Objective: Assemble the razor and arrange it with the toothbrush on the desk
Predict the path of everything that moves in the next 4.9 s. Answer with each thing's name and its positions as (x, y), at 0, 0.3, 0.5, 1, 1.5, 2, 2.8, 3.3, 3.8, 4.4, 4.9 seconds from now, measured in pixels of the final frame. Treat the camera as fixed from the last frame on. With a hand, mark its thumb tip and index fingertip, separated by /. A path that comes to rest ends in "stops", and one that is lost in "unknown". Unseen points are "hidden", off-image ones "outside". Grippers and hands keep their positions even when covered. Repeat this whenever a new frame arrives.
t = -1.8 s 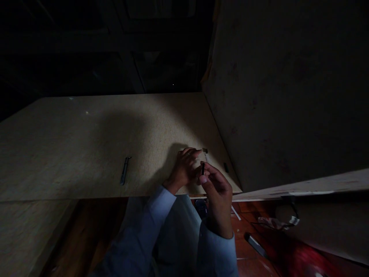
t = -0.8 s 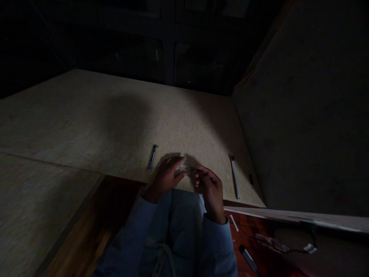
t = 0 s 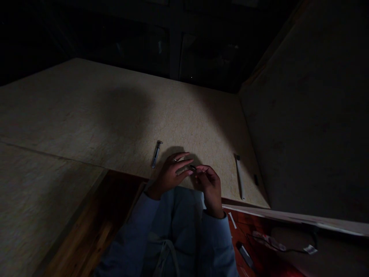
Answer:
left hand: (191, 171)/(194, 161) (190, 169)/(194, 166) (190, 169)/(192, 166) (188, 166)/(191, 166) (190, 169)/(190, 162) (187, 166)/(189, 164) (188, 169)/(187, 164) (189, 169)/(190, 166) (186, 164)/(190, 161) (187, 166)/(191, 161) (187, 167)/(191, 165)
right hand: (198, 169)/(196, 169) (196, 171)/(197, 166) (197, 170)/(196, 167) (195, 169)/(192, 168) (199, 167)/(196, 167) (192, 171)/(190, 171) (189, 174)/(188, 169) (195, 170)/(195, 169) (195, 166)/(191, 164) stops

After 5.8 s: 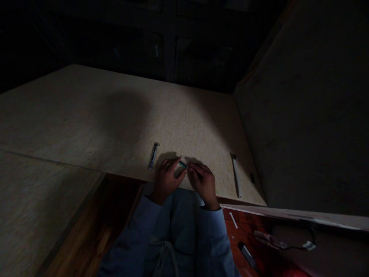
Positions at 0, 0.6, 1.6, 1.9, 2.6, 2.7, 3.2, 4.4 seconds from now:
gray and black razor handle: (153, 155) (153, 155) (158, 154) (162, 153) (158, 163) (159, 164) (166, 171) (170, 169)
razor cartridge with green strip: (183, 164) (139, 152) stops
razor cartridge with green strip: (253, 178) (253, 178) (247, 176) (245, 175) (172, 155) (172, 153) (174, 163) (176, 164)
clear plastic blade cover: (183, 164) (139, 152) stops
left hand: (184, 170)/(183, 159) (145, 155)/(135, 149) (160, 158)/(157, 155) (164, 157)/(165, 154) (159, 160)/(167, 161) (159, 158)/(167, 163) (170, 161)/(176, 161) (180, 167)/(181, 168)
right hand: (191, 169)/(187, 164) (194, 169)/(189, 165) (242, 177)/(240, 174) (240, 174)/(240, 171) (176, 156)/(179, 153) (176, 155)/(179, 152) (178, 165)/(179, 162) (179, 167)/(179, 161)

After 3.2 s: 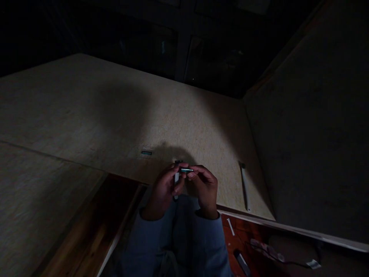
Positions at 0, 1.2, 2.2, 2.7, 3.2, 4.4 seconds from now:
gray and black razor handle: (176, 178) (179, 176) (185, 173) (186, 177) (188, 180) (190, 183)
razor cartridge with green strip: (186, 170) (188, 171) (196, 172) (193, 178) (194, 180) (197, 182)
left hand: (181, 168)/(186, 167) (190, 174)/(190, 175) (187, 173)/(188, 179) (188, 176)/(184, 187) (191, 183)/(186, 186) (196, 188)/(192, 187)
right hand: (189, 172)/(190, 168) (190, 175)/(188, 166) (194, 178)/(196, 167) (191, 188)/(192, 171) (195, 192)/(192, 173) (198, 192)/(193, 174)

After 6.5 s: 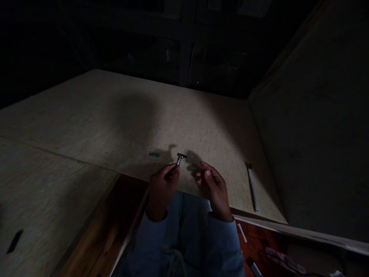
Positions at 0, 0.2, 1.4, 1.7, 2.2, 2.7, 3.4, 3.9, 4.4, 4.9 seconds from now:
gray and black razor handle: (178, 163) (172, 162) (167, 161) (167, 161) (167, 161) (167, 161) (167, 161) (164, 158) stops
razor cartridge with green strip: (182, 155) (174, 154) (171, 148) (171, 148) (171, 148) (171, 148) (171, 148) (169, 147) stops
white toothbrush with dark bristles: (253, 188) (253, 188) (256, 184) (252, 178) (185, 161) (171, 158) stops
left hand: (178, 169)/(179, 166) (173, 163)/(173, 163) (192, 174)/(193, 175) (192, 176)/(194, 176) (184, 175)/(187, 174) (179, 175)/(183, 174) (171, 174)/(174, 173) (164, 168)/(164, 169) (161, 166)/(162, 170) (193, 172)/(194, 175)
right hand: (205, 171)/(201, 164) (204, 170)/(201, 165) (251, 176)/(247, 173) (247, 178)/(247, 183) (182, 160)/(189, 162) (174, 153)/(178, 155) (174, 152)/(174, 152) (177, 154)/(173, 152) (179, 152)/(175, 151) (207, 173)/(203, 171)

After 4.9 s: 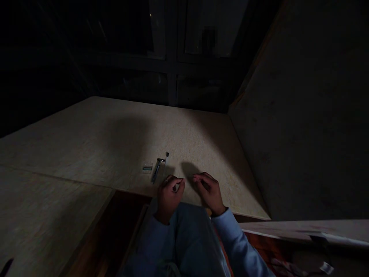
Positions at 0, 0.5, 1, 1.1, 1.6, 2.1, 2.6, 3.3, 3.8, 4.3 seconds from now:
left hand: (183, 180)/(184, 183) (192, 180)/(193, 183) (192, 181)/(193, 185) (192, 181)/(193, 185) (192, 181)/(193, 186) (192, 182)/(193, 186) (180, 181)/(181, 182) (156, 180)/(149, 171) (157, 177)/(153, 169) (153, 175)/(149, 173)
right hand: (195, 179)/(191, 178) (224, 178)/(221, 177) (220, 180)/(217, 179) stops

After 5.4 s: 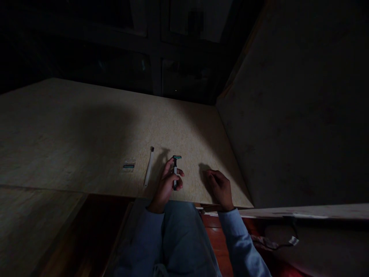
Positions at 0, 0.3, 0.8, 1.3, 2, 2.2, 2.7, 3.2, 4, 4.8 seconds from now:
gray and black razor handle: (175, 172) (171, 172) (176, 174) (178, 175) (177, 174) (178, 175) (181, 177) (176, 185) stops
razor cartridge with green strip: (177, 157) (172, 158) (183, 167) (185, 170) (184, 167) (185, 168) (188, 171) (185, 174) (187, 177) (186, 182)
left hand: (179, 177)/(176, 159) (174, 178)/(172, 160) (180, 175)/(179, 167) (183, 178)/(180, 172) (182, 177)/(179, 171) (184, 178)/(181, 171) (186, 180)/(182, 174) (176, 174)/(179, 182) (179, 179)/(181, 184) (177, 180)/(179, 189)
right hand: (209, 174)/(205, 173) (208, 174)/(205, 173) (208, 174)/(205, 173) (208, 174)/(205, 173) (208, 175)/(205, 173) (205, 176)/(202, 174) (188, 174)/(188, 167) (186, 182)/(183, 170) (187, 182)/(183, 170) (188, 186)/(183, 174)

